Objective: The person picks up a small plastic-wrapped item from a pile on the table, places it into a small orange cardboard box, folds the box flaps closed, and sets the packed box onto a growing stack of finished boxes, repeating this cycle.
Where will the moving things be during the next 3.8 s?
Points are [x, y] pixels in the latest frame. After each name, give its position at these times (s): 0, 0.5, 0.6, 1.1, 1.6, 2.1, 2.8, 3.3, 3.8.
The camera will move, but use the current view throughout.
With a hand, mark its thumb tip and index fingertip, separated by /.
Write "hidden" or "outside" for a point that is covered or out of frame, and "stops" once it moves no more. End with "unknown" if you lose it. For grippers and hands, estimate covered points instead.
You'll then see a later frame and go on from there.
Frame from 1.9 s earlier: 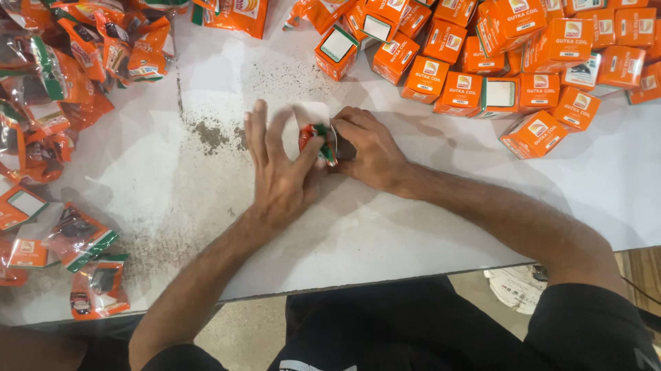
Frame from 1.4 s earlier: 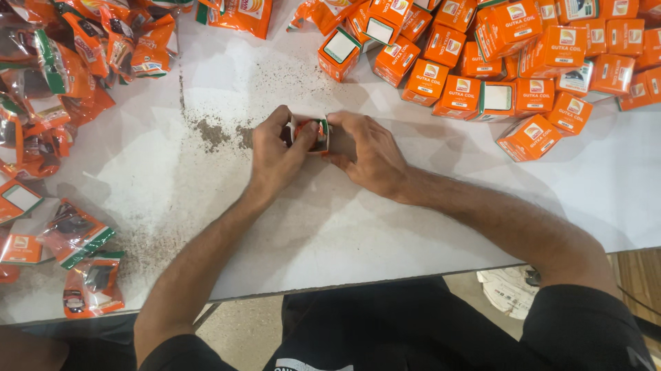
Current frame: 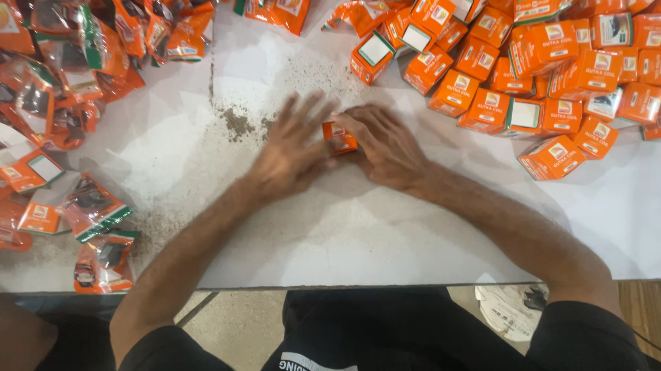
small orange cardboard box: [339, 136] [457, 41] stops
small orange cardboard box: hidden hidden [372, 79] [345, 132] [341, 147] [339, 149] [342, 144] [334, 140] [334, 144]
orange plastic-wrapped item: [275, 12] [275, 12] [275, 12] [270, 15] [289, 127] [349, 151] [346, 144] [337, 142] hidden
left hand: [338, 162]/[341, 138] [246, 8]/outside [346, 114]/[364, 87] [278, 65]/[297, 21] [278, 143]/[280, 131] [335, 158]/[340, 144] [350, 155]/[340, 137] [339, 158]/[331, 122] [335, 147]/[338, 129]
right hand: [348, 150]/[342, 116] [340, 154]/[356, 88] [357, 125]/[370, 74] [347, 157]/[352, 113] [344, 178]/[351, 133] [347, 174]/[348, 137] [351, 169]/[365, 113] [355, 164]/[342, 132] [353, 167]/[349, 154]

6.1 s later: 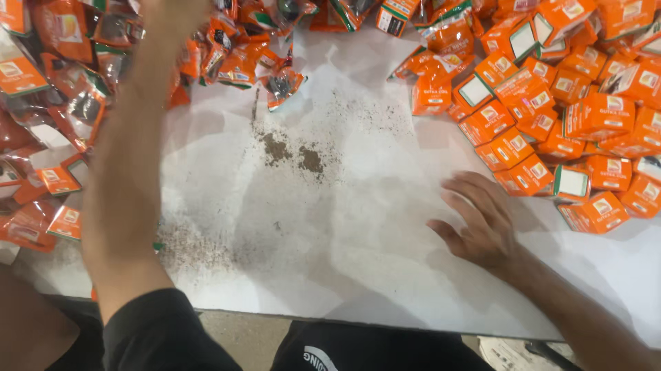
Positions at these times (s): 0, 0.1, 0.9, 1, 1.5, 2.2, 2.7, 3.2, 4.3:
small orange cardboard box: hidden [308, 33] [390, 190] [392, 192] [386, 194] [387, 187] [391, 192] [391, 190] [496, 91]
orange plastic-wrapped item: [283, 86] [291, 93] [351, 156] [372, 194] [394, 198] [385, 191] hidden hidden hidden
right hand: [427, 219]/[447, 192] [404, 207]/[426, 157] [389, 217]/[403, 177] [387, 217]/[399, 179] [387, 218]/[400, 180] [391, 212]/[396, 186] [391, 211]/[410, 192] [395, 208]/[413, 187] [406, 177]/[471, 144]

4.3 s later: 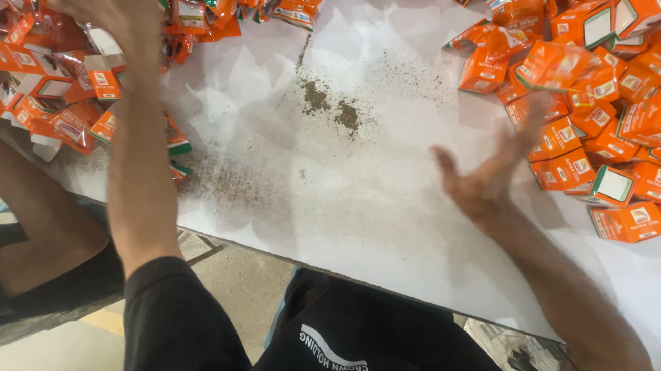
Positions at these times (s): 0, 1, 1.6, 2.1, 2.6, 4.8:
small orange cardboard box: hidden [426, 147] [403, 158] [400, 155] [398, 158] [503, 84]
orange plastic-wrapped item: hidden [436, 61] [411, 169] [402, 154] [397, 160] hidden
left hand: outside [422, 83]/[430, 56] [407, 195]/[417, 169] [399, 156]/[383, 115] [393, 170]/[396, 153] outside
right hand: [435, 148]/[513, 118] [420, 172]/[442, 132] [416, 167]/[421, 139] [398, 183]/[425, 145] [396, 185]/[406, 152] [415, 149]/[434, 107]

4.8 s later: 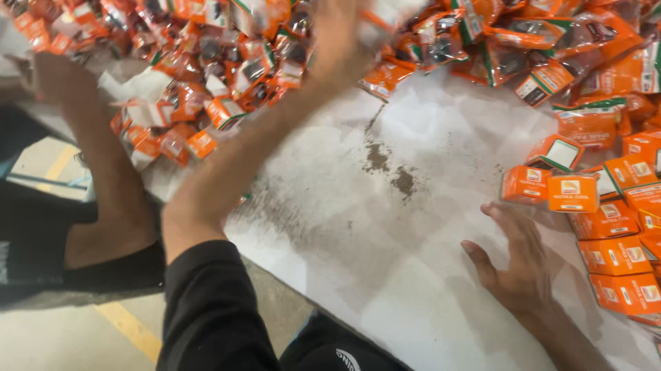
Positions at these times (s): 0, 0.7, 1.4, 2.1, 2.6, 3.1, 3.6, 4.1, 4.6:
small orange cardboard box: [387, 15] [463, 245] [486, 263] [485, 260] [478, 263] [486, 253] [475, 262] [480, 262] [486, 276]
orange plastic-wrapped item: hidden hidden [416, 111] [416, 128] [465, 246] [463, 248] [447, 239] [447, 242] hidden
left hand: [394, 35]/outside [378, 29]/outside [431, 115]/[429, 83] [415, 145]/[426, 115] [445, 255]/[476, 242] [461, 269]/[463, 234] [447, 245]/[438, 212] [437, 247]/[455, 232] [441, 265]/[464, 251]
right hand: [464, 241]/[493, 208] [458, 248]/[487, 219] [449, 265]/[470, 229] [459, 253]/[474, 225] [466, 264]/[468, 225] [445, 268]/[474, 231] [443, 267]/[474, 231] [446, 268]/[461, 242] [451, 267]/[479, 251]

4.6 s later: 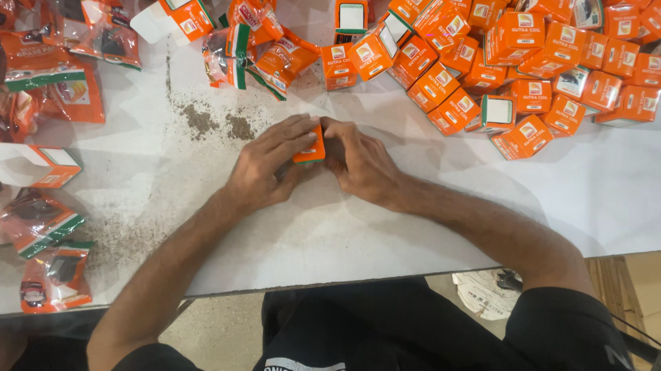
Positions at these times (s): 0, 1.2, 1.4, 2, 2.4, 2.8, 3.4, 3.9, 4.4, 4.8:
small orange cardboard box: [309, 143] [407, 3] stops
small orange cardboard box: [183, 19] [183, 19] [183, 19] [323, 126] [319, 137] [319, 139] [308, 133] [310, 133] [317, 139] [320, 138]
orange plastic-wrapped item: [226, 56] [226, 56] [226, 56] [226, 56] [259, 106] [317, 144] [311, 136] [312, 138] hidden hidden
left hand: [308, 161]/[313, 136] [420, 87]/[378, 4] [259, 40]/outside [229, 73]/[229, 18] [263, 119]/[250, 104] [321, 163]/[314, 133] [317, 131]/[309, 121] [303, 128]/[306, 123] [319, 163]/[315, 142] [317, 158]/[307, 151]
right hand: [323, 158]/[329, 130] [436, 103]/[454, 61] [434, 113]/[470, 74] [320, 153]/[322, 104] [321, 164]/[326, 125] [328, 160]/[327, 121] [318, 162]/[330, 112] [319, 157]/[317, 131] [328, 157]/[338, 127] [323, 157]/[335, 119]

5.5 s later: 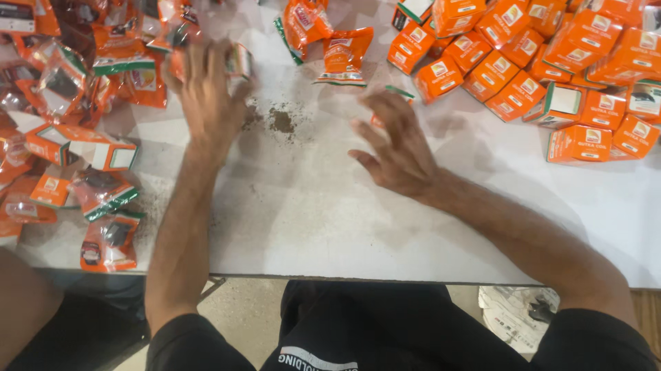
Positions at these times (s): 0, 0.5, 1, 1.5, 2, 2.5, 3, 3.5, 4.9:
small orange cardboard box: [393, 104] [420, 90] stops
small orange cardboard box: [212, 62] [368, 135] [351, 142] [354, 137] [352, 132] [351, 139] [344, 138] [349, 146] [465, 63]
small orange cardboard box: hidden hidden hidden hidden hidden hidden [203, 76] [203, 76] [374, 103]
orange plastic-wrapped item: [345, 57] [345, 57] [286, 85] [348, 139] [349, 134] [350, 143] [341, 140] hidden hidden
left hand: [254, 85]/[229, 39] [332, 81]/[347, 38] [294, 95]/[273, 78] [354, 162]/[353, 135] [353, 149]/[339, 122] [347, 137]/[338, 119] [328, 140]/[342, 133] [344, 166]/[350, 142] [353, 111]/[358, 91]
right hand: [349, 154]/[353, 119] [360, 158]/[367, 111] [350, 168]/[365, 125] [357, 169]/[367, 128] [352, 169]/[364, 126] [355, 169]/[366, 129] [359, 166]/[346, 134] [360, 163]/[368, 139] [368, 136]/[373, 94]

